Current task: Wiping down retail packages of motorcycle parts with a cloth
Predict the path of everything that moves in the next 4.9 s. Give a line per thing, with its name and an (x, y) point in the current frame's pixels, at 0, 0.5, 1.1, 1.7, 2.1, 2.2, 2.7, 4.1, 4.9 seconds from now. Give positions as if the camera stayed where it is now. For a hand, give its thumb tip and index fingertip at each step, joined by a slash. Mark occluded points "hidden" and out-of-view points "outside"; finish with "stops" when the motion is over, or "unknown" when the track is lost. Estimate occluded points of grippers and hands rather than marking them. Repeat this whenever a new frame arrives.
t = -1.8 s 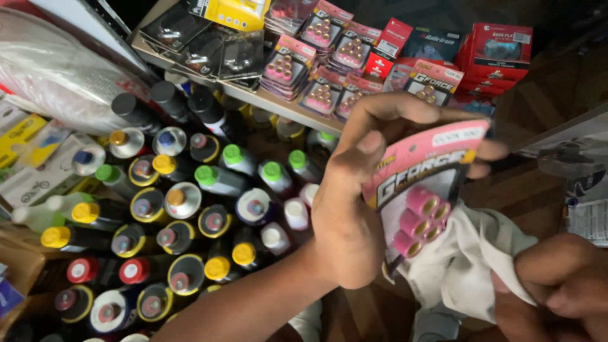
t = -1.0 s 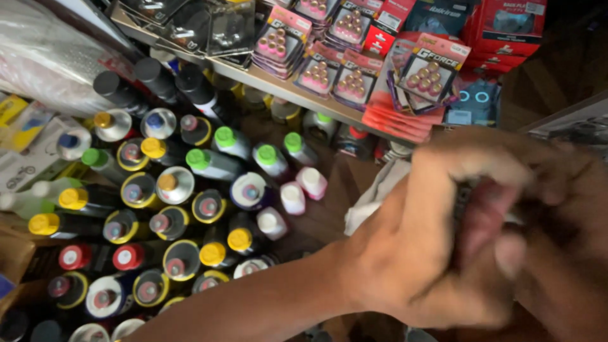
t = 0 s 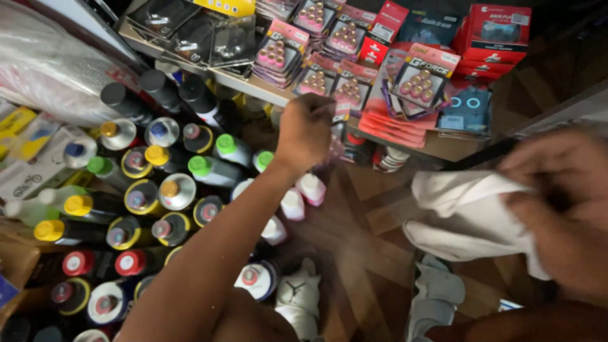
white cloth: (470, 217) (414, 254) (422, 237) (471, 247) (419, 231) (417, 213) (426, 121) (462, 215) (411, 190)
pink GForce roller weight pack: (337, 133) (414, 42) (453, 75) stops
pink GForce roller weight pack: (315, 78) (315, 78) (315, 78) (315, 78) (342, 76) (321, 79) (508, 116) outside (507, 107)
left hand: (328, 114)/(334, 109) (358, 47)/(348, 40) (342, 74)/(336, 68) (348, 104)/(319, 96) (339, 94)/(319, 93) (321, 100)/(306, 94) (371, 124)/(378, 109) (493, 174)/(471, 98) (401, 106)/(434, 99)
right hand: (520, 204)/(513, 169) (460, 250)/(426, 228) (469, 257)/(430, 226) (479, 259)/(491, 241) (461, 218)/(471, 217) (471, 195)/(464, 192) (411, 186)/(398, 172) (502, 153)/(476, 130) (432, 163)/(437, 87)

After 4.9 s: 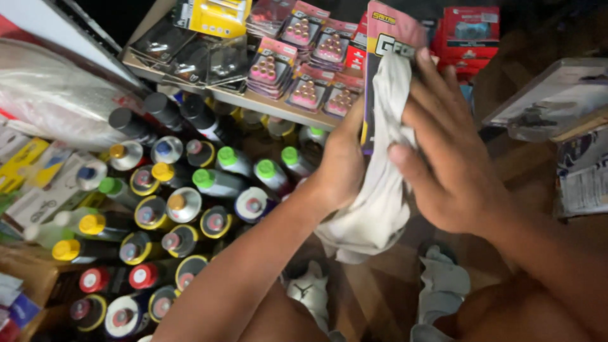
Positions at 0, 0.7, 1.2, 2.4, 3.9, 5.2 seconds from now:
white cloth: (380, 171) (451, 146) (416, 200) (395, 201) (427, 193) (406, 256)
pink GForce roller weight pack: (388, 71) (393, 130) (397, 123) (377, 128) (379, 124) (326, 115)
left hand: (369, 99)/(400, 91) (361, 92)/(387, 101) (376, 103)/(395, 106) (323, 95)/(362, 94) (324, 94)/(364, 82) (287, 88)/(296, 99)
right hand: (396, 145)/(393, 78) (456, 142)/(464, 124) (411, 172)/(407, 150) (408, 172)/(429, 170) (437, 175)/(460, 170) (403, 237)/(432, 244)

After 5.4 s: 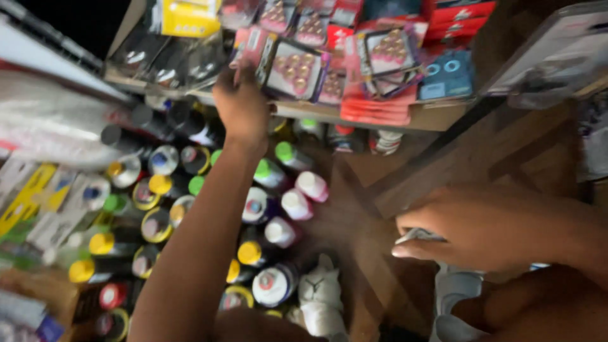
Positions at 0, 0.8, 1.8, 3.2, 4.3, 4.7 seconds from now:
white cloth: (418, 236) (424, 216) (437, 208) (350, 156) (450, 178) (470, 139)
pink GForce roller weight pack: (285, 66) (394, 37) stops
pink GForce roller weight pack: (333, 85) hidden (335, 98) (363, 95) (407, 118) (403, 139)
left hand: (245, 60)/(253, 66) (356, 37)/(347, 49) (327, 120)/(334, 101) (352, 186)/(350, 136) (375, 121)/(363, 106) (372, 160)/(408, 106)
right hand: (407, 249)/(429, 245) (422, 236)/(431, 218) (454, 240)/(432, 199) (369, 174)/(340, 127) (443, 115)/(440, 85) (479, 85)/(491, 40)

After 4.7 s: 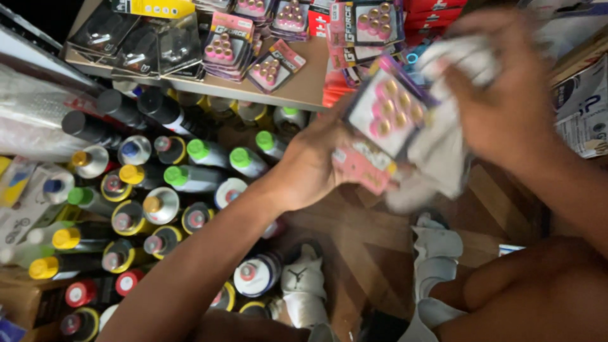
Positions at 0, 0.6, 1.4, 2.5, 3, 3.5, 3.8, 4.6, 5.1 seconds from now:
white cloth: (445, 123) (369, 51) (353, 77) (332, 114) (377, 196) (375, 126) (394, 196) (354, 207) (380, 176)
pink GForce roller weight pack: (382, 123) hidden hidden hidden hidden hidden (384, 126) (249, 139) (245, 175)
left hand: (353, 145)/(386, 92) (304, 71)/(348, 80) (285, 63)/(315, 27) (303, 67)/(343, 48) (348, 87)/(372, 58) (346, 108)/(353, 94) (380, 153)/(395, 120) (304, 152)/(302, 124) (307, 163)/(322, 148)
right hand: (450, 71)/(461, 27) (339, 182)/(336, 97) (331, 159)/(321, 84) (343, 216)/(332, 121) (366, 158)/(348, 61) (382, 132)/(376, 66) (452, 89)/(436, 83) (351, 229)/(367, 212) (413, 136)/(407, 143)

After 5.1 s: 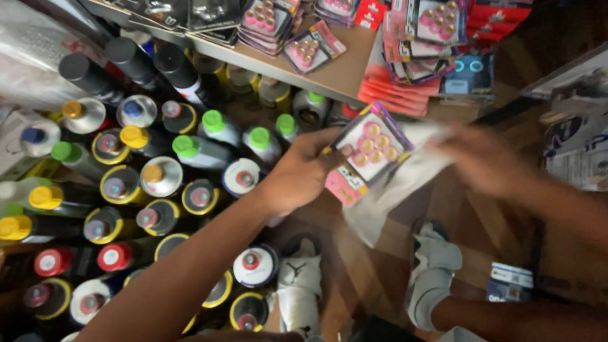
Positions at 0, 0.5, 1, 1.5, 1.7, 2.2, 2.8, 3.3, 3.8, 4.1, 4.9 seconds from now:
white cloth: (397, 181) (447, 219) (445, 126) (528, 178) (517, 194) (504, 194) (476, 195) (494, 94) (466, 107) (492, 84) (486, 73)
pink GForce roller weight pack: (366, 152) (471, 186) (478, 222) (356, 187) (351, 206) (353, 213) stops
pink GForce roller weight pack: (313, 48) (313, 48) (313, 48) (313, 48) (313, 48) (313, 48) (321, 48) (389, 93) (523, 136) (537, 125) (444, 110)
left hand: (346, 153)/(362, 140) (399, 154)/(419, 135) (400, 176)/(426, 159) (340, 176)/(342, 167) (336, 175)/(338, 188) (356, 163)/(342, 156) (305, 71)/(303, 49) (358, 113)/(362, 82) (461, 91)/(466, 64) (471, 113)/(471, 45) (380, 54)/(413, 68)
right hand: (441, 147)/(431, 152) (463, 147)/(446, 119) (481, 186)/(444, 154) (558, 159)/(534, 129) (544, 181)/(516, 163) (529, 180)/(504, 165) (497, 180)/(474, 161) (539, 90)/(563, 58) (507, 101)/(435, 66) (512, 79)/(448, 54) (480, 95)/(495, 70)

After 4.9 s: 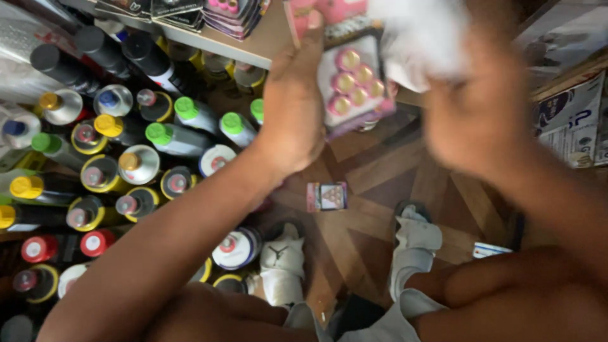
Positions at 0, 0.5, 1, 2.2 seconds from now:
white cloth: (423, 38) (340, 64) (339, 126) (363, 126)
pink GForce roller weight pack: (344, 66) (317, 99) (321, 112) (308, 80)
left hand: (311, 25)/(351, 38) (278, 17)/(323, 3) (307, 53)/(338, 53) (263, 47)/(305, 57)
right hand: (423, 62)/(428, 33) (333, 135)/(324, 110) (346, 132)/(345, 103) (372, 147)/(370, 132)

